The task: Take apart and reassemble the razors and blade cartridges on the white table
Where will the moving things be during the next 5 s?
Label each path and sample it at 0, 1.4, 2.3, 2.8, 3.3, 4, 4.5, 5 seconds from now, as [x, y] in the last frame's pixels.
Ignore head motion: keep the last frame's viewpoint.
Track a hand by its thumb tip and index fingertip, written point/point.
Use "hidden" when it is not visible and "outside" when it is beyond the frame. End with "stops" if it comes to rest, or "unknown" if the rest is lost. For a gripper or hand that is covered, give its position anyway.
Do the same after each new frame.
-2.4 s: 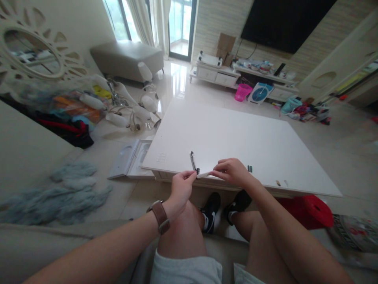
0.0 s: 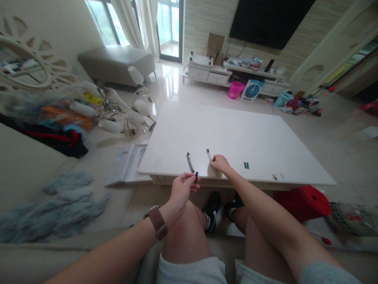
dark green blade cartridge: [197, 177] [194, 176] [246, 163] [243, 160] hidden hidden [249, 164] [249, 164]
right hand: [212, 164]/[213, 163] [197, 177]/[197, 176] [245, 163]/[246, 164] [244, 163]/[241, 160] [239, 168]/[239, 169] [235, 165]/[236, 165] [194, 174]/[189, 167] [195, 167]/[192, 167]

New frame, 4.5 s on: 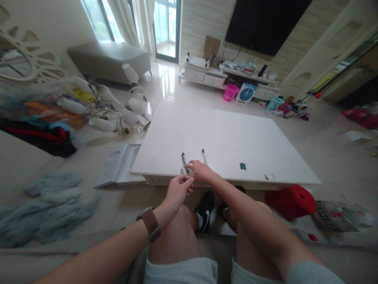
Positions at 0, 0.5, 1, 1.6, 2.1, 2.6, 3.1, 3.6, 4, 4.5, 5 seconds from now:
silver and black razor handle: [184, 163] [186, 163] [188, 162] [192, 166] [192, 168] [188, 171] [185, 178] stops
left hand: [195, 178]/[193, 182] [192, 179]/[191, 181] [194, 177]/[191, 175] [198, 181]/[196, 181] [198, 182]/[195, 182] [194, 172]/[194, 174] [186, 168]/[190, 181] [184, 169]/[192, 183] [185, 171]/[191, 183] stops
right hand: [188, 174]/[184, 167] [190, 167]/[187, 167] [189, 172]/[190, 163] [193, 155]/[188, 159] [194, 157]/[190, 161] [190, 161]/[182, 165] [186, 167]/[176, 170] [183, 170]/[187, 179] [183, 171]/[189, 181] stops

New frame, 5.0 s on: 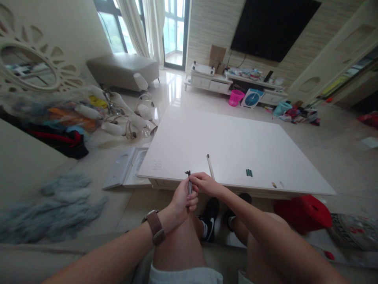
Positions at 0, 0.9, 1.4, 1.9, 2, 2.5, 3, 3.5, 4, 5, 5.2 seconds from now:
left hand: [190, 178]/[196, 190] [190, 179]/[197, 190] [190, 178]/[197, 190] [190, 179]/[196, 189] [190, 178]/[196, 190] [190, 179]/[196, 189] [190, 179]/[195, 190] [190, 179]/[196, 189] [189, 178]/[188, 194] [192, 178]/[188, 199] [191, 178]/[188, 199]
right hand: [189, 177]/[195, 188] [188, 177]/[194, 188] [188, 178]/[195, 188] [188, 177]/[194, 188] [188, 177]/[194, 188] [188, 177]/[194, 188] [188, 177]/[194, 188] [188, 177]/[194, 188] [188, 178]/[191, 176] [189, 184]/[194, 183] [189, 183]/[194, 182]

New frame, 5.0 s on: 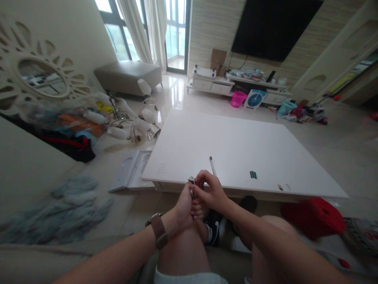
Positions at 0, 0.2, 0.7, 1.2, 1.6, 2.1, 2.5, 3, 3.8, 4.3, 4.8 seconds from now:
silver and black razor handle: [193, 191] [192, 191] [194, 191] [199, 181] [194, 172] [201, 169] stops
clear plastic cartridge case: [161, 167] [161, 167] [161, 167] [161, 167] [161, 167] [161, 167] [161, 167] [161, 167] [159, 171] [167, 173] [212, 195]
left hand: [195, 181]/[191, 202] [194, 181]/[191, 202] [193, 183]/[191, 202] [198, 181]/[204, 190] [198, 180]/[199, 186] [204, 197]/[202, 194] [205, 198]/[204, 195] [207, 198]/[208, 201] [225, 224]/[229, 209] [221, 214]/[227, 204] [212, 192]/[207, 186]
right hand: [192, 186]/[197, 185] [191, 186]/[197, 185] [192, 186]/[197, 186] [201, 168]/[205, 166] [193, 175]/[197, 172] [201, 168]/[201, 165] [201, 166]/[201, 165] [199, 165]/[202, 165] [164, 176]/[162, 166] [172, 176]/[170, 168] [209, 202]/[207, 190]

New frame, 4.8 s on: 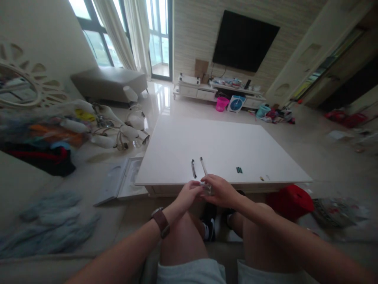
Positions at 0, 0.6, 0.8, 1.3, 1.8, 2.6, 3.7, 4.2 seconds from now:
dark green blade cartridge: [239, 168] [239, 168] [239, 168] [225, 167] stops
dark green blade cartridge: [239, 170] [239, 170] [239, 169] [228, 167] stops
dark green blade cartridge: [240, 172] [234, 169] [233, 168] [229, 166] [228, 158] [189, 171] [190, 178] [190, 179]
clear plastic cartridge case: [204, 187] [203, 189] [201, 189] [201, 190] [199, 190] [192, 184] stops
left hand: [204, 187]/[200, 183] [205, 189]/[202, 187] [203, 190]/[202, 187] [203, 191]/[202, 188] [201, 190]/[200, 186] [192, 186]/[193, 178] [193, 182]/[192, 176] [191, 186]/[191, 175]
right hand: [203, 196]/[200, 186] [236, 169]/[237, 164] [238, 171]/[238, 168] [229, 171]/[226, 169] [225, 160]/[225, 161] [190, 172]/[192, 172] [192, 178]/[191, 178] [192, 177]/[192, 178]

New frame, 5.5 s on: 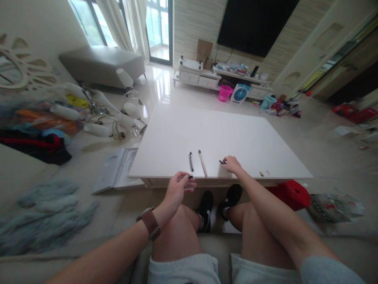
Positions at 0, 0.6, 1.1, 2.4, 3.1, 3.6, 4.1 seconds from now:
dark green blade cartridge: [221, 162] [219, 162] [199, 158] [183, 175] [187, 176] [187, 177] [191, 178]
left hand: [191, 175]/[189, 176] [190, 173]/[188, 175] [184, 173]/[186, 172] [184, 172]/[186, 167] [189, 175]/[188, 169] stops
right hand: [224, 165]/[223, 163] [220, 163]/[220, 165] [202, 159]/[201, 157] [188, 180]/[188, 181] [194, 169]/[192, 169] [191, 172]/[190, 174] [205, 160]/[204, 160]

